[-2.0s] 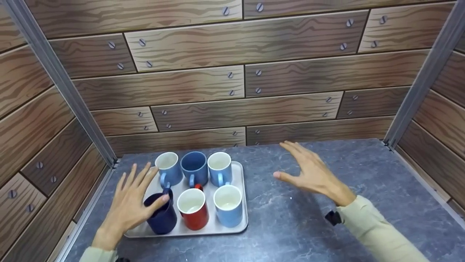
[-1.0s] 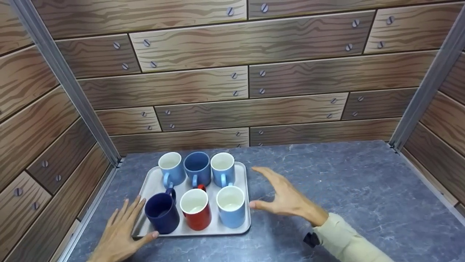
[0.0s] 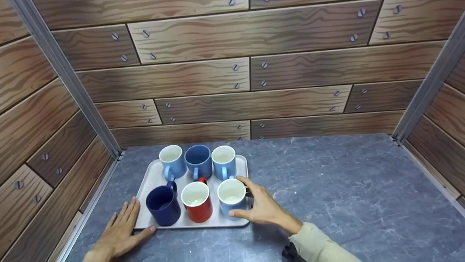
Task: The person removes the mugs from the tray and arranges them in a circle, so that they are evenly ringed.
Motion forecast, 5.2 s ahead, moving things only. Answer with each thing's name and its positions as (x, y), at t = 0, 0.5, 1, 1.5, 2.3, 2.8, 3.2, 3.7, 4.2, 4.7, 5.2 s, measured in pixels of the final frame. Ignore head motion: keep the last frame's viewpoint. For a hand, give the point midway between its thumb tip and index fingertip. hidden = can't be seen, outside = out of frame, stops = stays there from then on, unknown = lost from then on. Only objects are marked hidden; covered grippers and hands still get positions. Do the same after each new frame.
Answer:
light blue mug with white interior: (232, 198) (232, 199) (233, 199) (235, 197) (256, 188) (276, 180) (291, 176) (309, 174) (323, 171) (330, 169) (332, 168)
right hand: (239, 196) (236, 197) (236, 197) (239, 195) (259, 185) (279, 177) (294, 173) (311, 171) (327, 167) (334, 165) (336, 165)

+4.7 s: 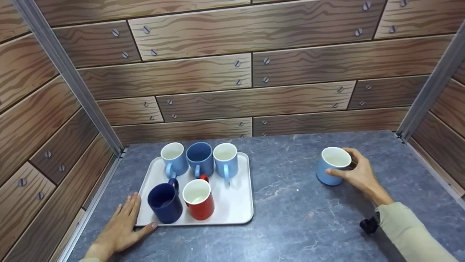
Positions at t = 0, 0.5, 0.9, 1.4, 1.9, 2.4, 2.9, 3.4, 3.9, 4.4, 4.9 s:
right hand: (337, 162) (338, 162) (340, 162) (342, 159) (341, 152) (323, 151) (300, 157) (283, 161) (265, 168) (243, 176) (222, 185)

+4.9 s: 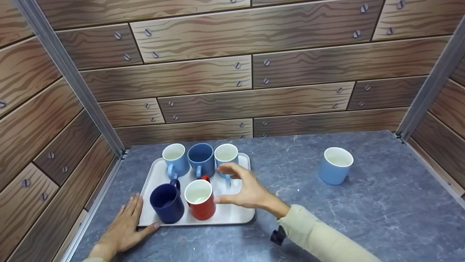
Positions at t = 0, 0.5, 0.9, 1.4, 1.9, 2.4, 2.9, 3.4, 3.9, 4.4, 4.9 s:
red mug with white interior: (200, 199) (200, 199) (200, 199) (200, 199) (202, 198) (205, 199) (213, 200) (231, 201) (251, 201) (266, 201) (281, 200)
right hand: (224, 185) (215, 192) (209, 196) (204, 197) (205, 196) (209, 196) (216, 199) (233, 199) (253, 197) (269, 196) (285, 195)

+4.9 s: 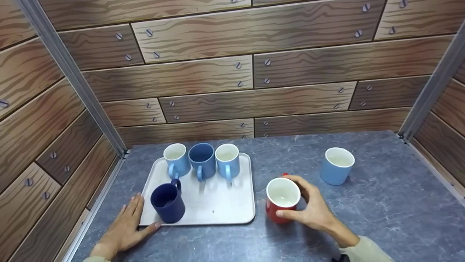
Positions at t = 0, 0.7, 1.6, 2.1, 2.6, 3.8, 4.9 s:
red mug with white interior: (282, 200) (315, 198) (334, 199) (341, 198) (350, 192) (366, 180) (364, 179)
right hand: (285, 195) (317, 194) (336, 193) (343, 192) (352, 187) (368, 175) (367, 165)

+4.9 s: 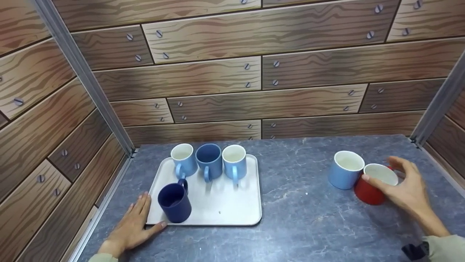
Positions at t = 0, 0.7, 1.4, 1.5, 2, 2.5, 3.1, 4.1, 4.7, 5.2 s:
dark navy mug: (174, 202) (174, 202) (174, 202) (174, 202) (174, 202) (174, 202) (174, 200) (176, 201) (193, 203) (208, 205)
right hand: (377, 169) (302, 165) (242, 177) (236, 179) (209, 188) (191, 196) (181, 200) (182, 199) (196, 203) (211, 206)

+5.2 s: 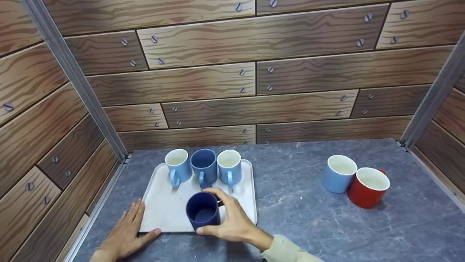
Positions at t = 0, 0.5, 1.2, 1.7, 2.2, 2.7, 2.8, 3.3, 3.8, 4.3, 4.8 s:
dark navy mug: (203, 211) (231, 207) (281, 201) (313, 202) (342, 209) (361, 215) (364, 216) (371, 217) (373, 213) stops
right hand: (207, 212) (233, 206) (281, 200) (313, 199) (343, 206) (361, 211) (365, 211) (373, 212) (374, 210) stops

